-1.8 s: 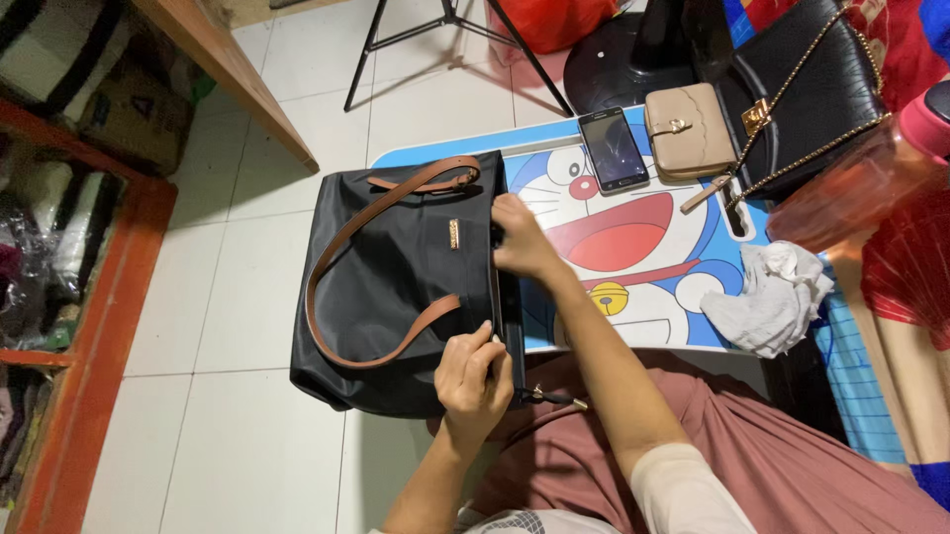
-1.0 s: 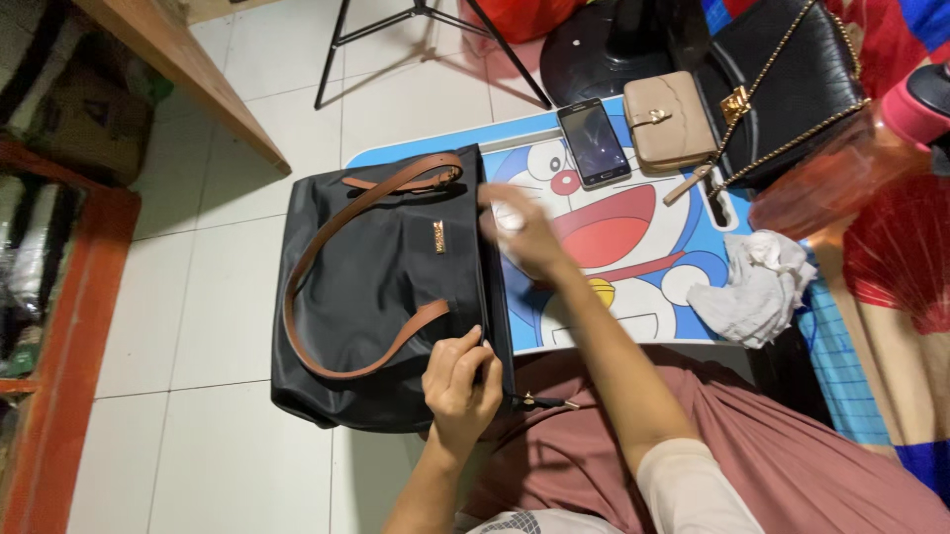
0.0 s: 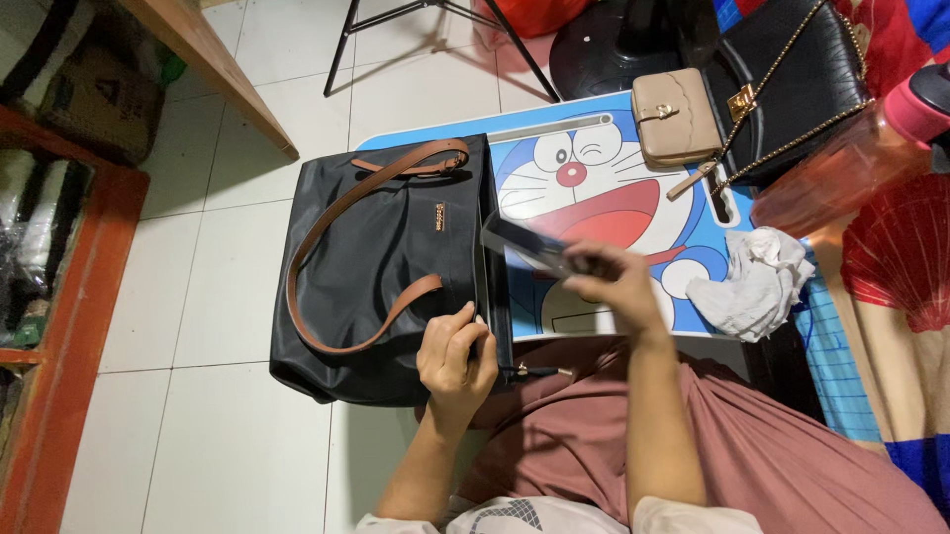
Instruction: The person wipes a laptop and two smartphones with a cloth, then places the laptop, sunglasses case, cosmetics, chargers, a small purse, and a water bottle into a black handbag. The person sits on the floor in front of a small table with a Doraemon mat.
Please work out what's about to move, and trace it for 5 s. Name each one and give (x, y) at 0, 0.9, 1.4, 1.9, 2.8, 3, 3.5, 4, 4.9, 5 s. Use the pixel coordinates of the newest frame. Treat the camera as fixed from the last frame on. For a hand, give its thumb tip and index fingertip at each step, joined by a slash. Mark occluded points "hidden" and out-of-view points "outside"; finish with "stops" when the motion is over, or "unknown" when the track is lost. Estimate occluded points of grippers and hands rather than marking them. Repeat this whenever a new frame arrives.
black handbag with brown straps: (389, 270) (387, 271) (397, 260) (399, 260) (406, 260) stops
small beige purse: (675, 117) (675, 117) (659, 116) (584, 154) (507, 162) (498, 171) (487, 162) (506, 195) (503, 222) (509, 254)
left hand: (482, 323)/(479, 325) (485, 327)/(482, 325) (502, 278)/(479, 238) (431, 165)/(431, 161) (457, 179)/(449, 174) (440, 167)/(436, 167) (441, 175)/(432, 168) (425, 168)/(420, 169) (440, 176)/(433, 174) (438, 174)/(437, 173)
right hand: (567, 288)/(567, 253) (602, 153)/(662, 119) (627, 158)/(673, 121) (599, 202)/(601, 146) (483, 196)/(491, 152) (471, 206)/(495, 160) (455, 201)/(472, 150) (491, 238)/(500, 184) (497, 276)/(500, 222) (514, 311)/(509, 256)

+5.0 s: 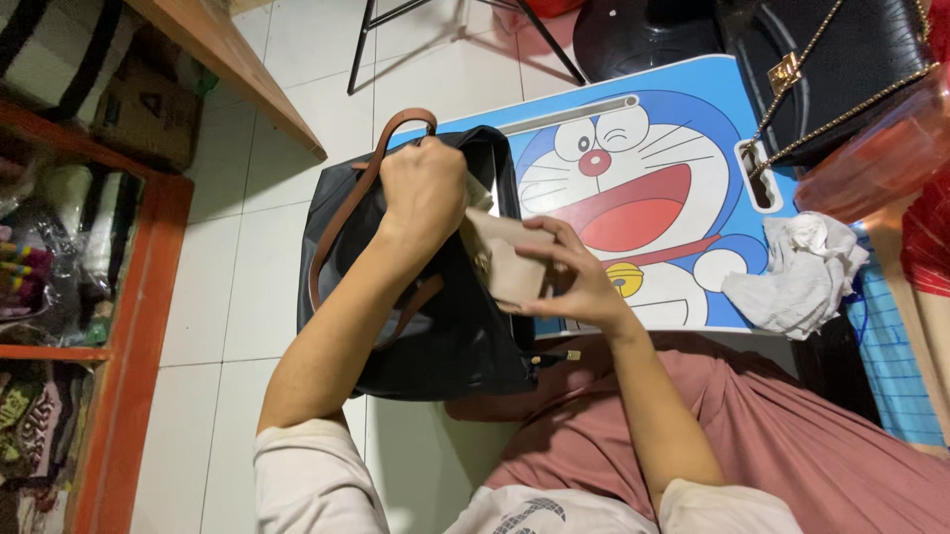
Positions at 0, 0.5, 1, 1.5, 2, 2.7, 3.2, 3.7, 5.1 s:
black handbag with brown straps: (416, 267) (419, 267) (411, 265) (409, 267) (401, 267) stops
small beige purse: (509, 260) (530, 300) (497, 300) (487, 298) (479, 290) (477, 293) (478, 295) (473, 295) hidden
left hand: (445, 171)/(444, 169) (455, 176)/(453, 173) (461, 162)/(463, 163) (460, 189)/(454, 170) (455, 253)/(446, 266) (460, 259)/(445, 280) (454, 261)/(444, 284) (438, 263)/(435, 287) (471, 273)/(449, 295)
right hand: (526, 313)/(519, 255) (554, 303)/(540, 285) (493, 317)/(481, 273) (478, 313)/(461, 272) (471, 297)/(477, 235) (482, 217)/(495, 175) (478, 311)/(470, 267) (468, 304)/(452, 280) (814, 91)/outside

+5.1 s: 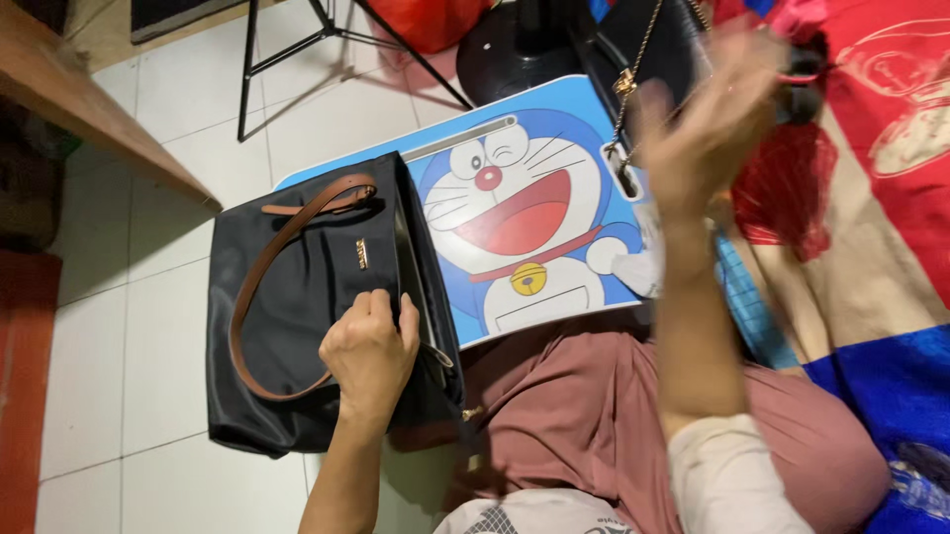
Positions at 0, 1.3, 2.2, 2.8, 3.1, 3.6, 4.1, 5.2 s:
black handbag with brown straps: (330, 304) (351, 298) (347, 292) (336, 300) (322, 302) (322, 304) (323, 295) (308, 312)
pink water bottle: (772, 89) (540, 217) (437, 281) (405, 273) (397, 243) (406, 272) (412, 262) (397, 268)
white-grey wiping cloth: (641, 255) (641, 255) (641, 255) (641, 255) (641, 255) (641, 255) (641, 255) (550, 184)
left hand: (403, 295)/(385, 318) (338, 268)/(337, 240) (347, 266)/(350, 240) (364, 271)/(360, 257) (366, 264)/(362, 251) (359, 332)/(306, 286) (381, 341)/(311, 305) (552, 333)/(516, 288)
right hand: (642, 109)/(739, 53) (577, 210)/(629, 175) (474, 276)/(507, 237) (393, 296)/(423, 255) (382, 256)/(406, 223) (431, 257)/(426, 236) (442, 251)/(434, 228) (557, 205)/(564, 171)

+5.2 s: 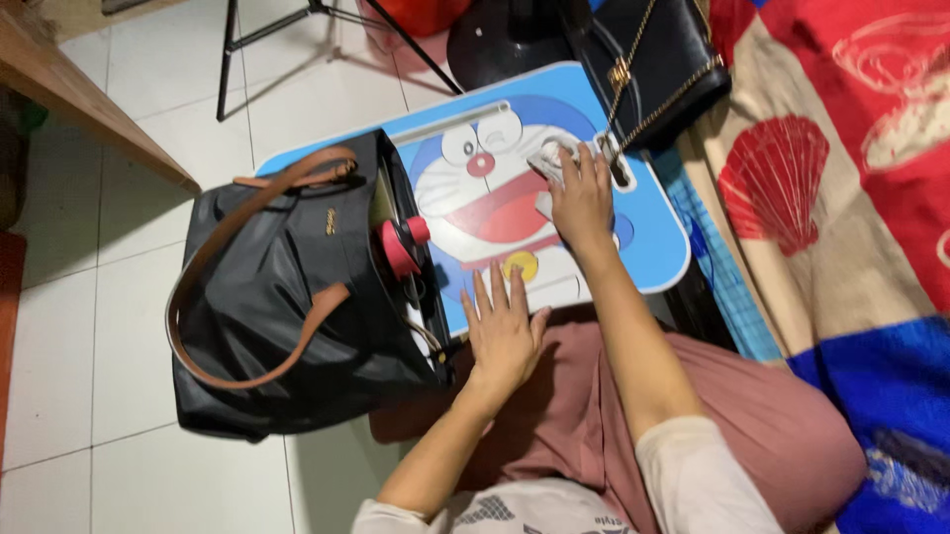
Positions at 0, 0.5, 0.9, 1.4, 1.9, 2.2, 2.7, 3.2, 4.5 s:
pink water bottle: (401, 245) (401, 245) (401, 245) (401, 245) (401, 245) (401, 245) (414, 244) (412, 251) (693, 104)
white-grey wiping cloth: (555, 160) (423, 111) (496, 163) (640, 180) (691, 316) (650, 220) (640, 252) (640, 252) (678, 253)
left hand: (549, 312)/(514, 267) (544, 299)/(507, 248) (531, 298)/(488, 258) (542, 282)/(506, 242) (586, 296)/(565, 244) (595, 306)/(581, 257) (530, 402)/(524, 365) (441, 350)/(426, 321) (673, 271)/(683, 253)
right hand: (553, 185)/(561, 150) (435, 142)/(433, 111) (511, 196)/(512, 163) (639, 201)/(656, 170) (709, 316)/(721, 304) (650, 246)/(671, 218) (464, 229)/(453, 213) (447, 218)/(439, 220) (810, 3)/outside

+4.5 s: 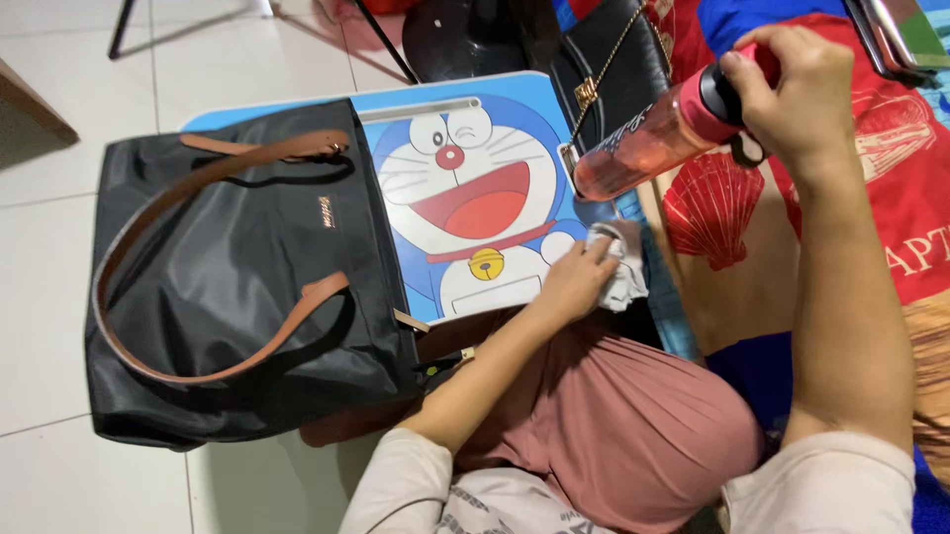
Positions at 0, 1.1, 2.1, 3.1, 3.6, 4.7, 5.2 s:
black handbag with brown straps: (252, 274) (252, 274) (245, 257) (219, 262) (209, 267) (209, 278) (212, 274)
small beige purse: hidden hidden (313, 285) (313, 285) (301, 295) hidden (376, 223)
pink water bottle: (668, 131) (655, 138) (575, 154) stops
white-grey wiping cloth: (617, 263) (610, 251) (579, 245) stops
small white cosmetic bottle: hidden hidden (333, 169) (480, 191) stops
left hand: (605, 280)/(614, 265) (613, 289)/(606, 249) (256, 253)/(243, 269) (235, 276)/(213, 267) (243, 279)/(223, 274) (250, 271)/(237, 282) (252, 281)/(239, 285)
right hand: (739, 68)/(742, 57) (687, 100)/(701, 45) (357, 238)/(352, 223) (427, 234)/(442, 189) (307, 336)/(310, 304) (275, 305)/(272, 290) (432, 229)/(428, 207)

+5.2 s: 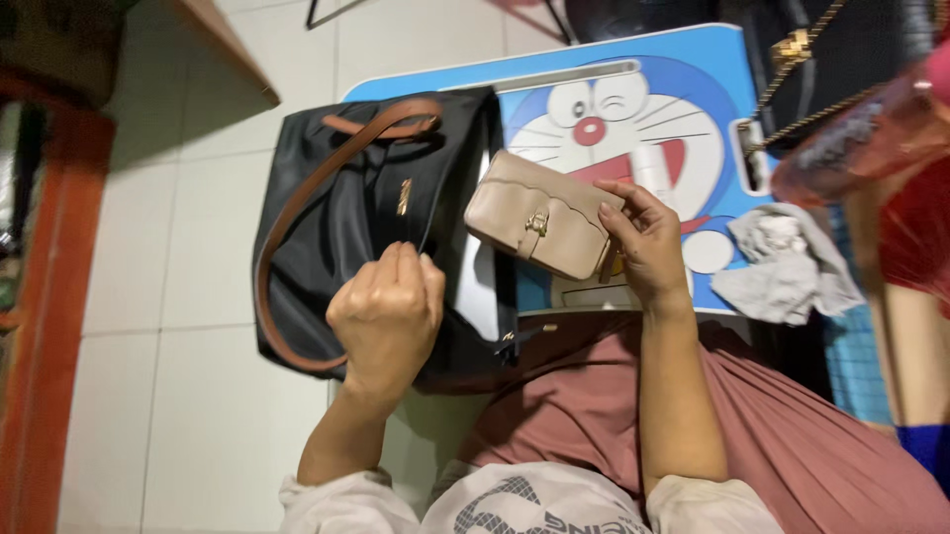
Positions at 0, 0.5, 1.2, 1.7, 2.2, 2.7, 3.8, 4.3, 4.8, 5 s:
black handbag with brown straps: (389, 237) (367, 238) (420, 208) (426, 207) (417, 206) (433, 204) (428, 199) (425, 205) (413, 218) (410, 218)
black smartphone: hidden hidden (438, 233) hidden hidden hidden hidden (555, 180) (604, 102) (618, 91)
small beige purse: (542, 217) (717, 50) (742, 84) (776, 53) stops
round peach powder jar: (441, 182) (441, 182) (441, 182) (472, 183) (500, 185) (671, 202) stops
left hand: (419, 253)/(408, 255) (430, 266)/(412, 254) (410, 244)/(403, 230) (409, 236)/(404, 226) (407, 238)/(400, 227) (398, 233)/(397, 222) (420, 241)/(413, 226) (424, 240)/(418, 227) (424, 249)/(418, 236) (424, 248)/(416, 237)
right hand: (600, 211)/(599, 186) (742, 81)/(771, 59) (698, 139)/(735, 99) (447, 220)/(439, 165) (479, 223)/(514, 170) (630, 222)/(695, 194) (422, 196)/(429, 178) (578, 226)/(588, 204) (597, 139)/(624, 124) (613, 129)/(640, 116)

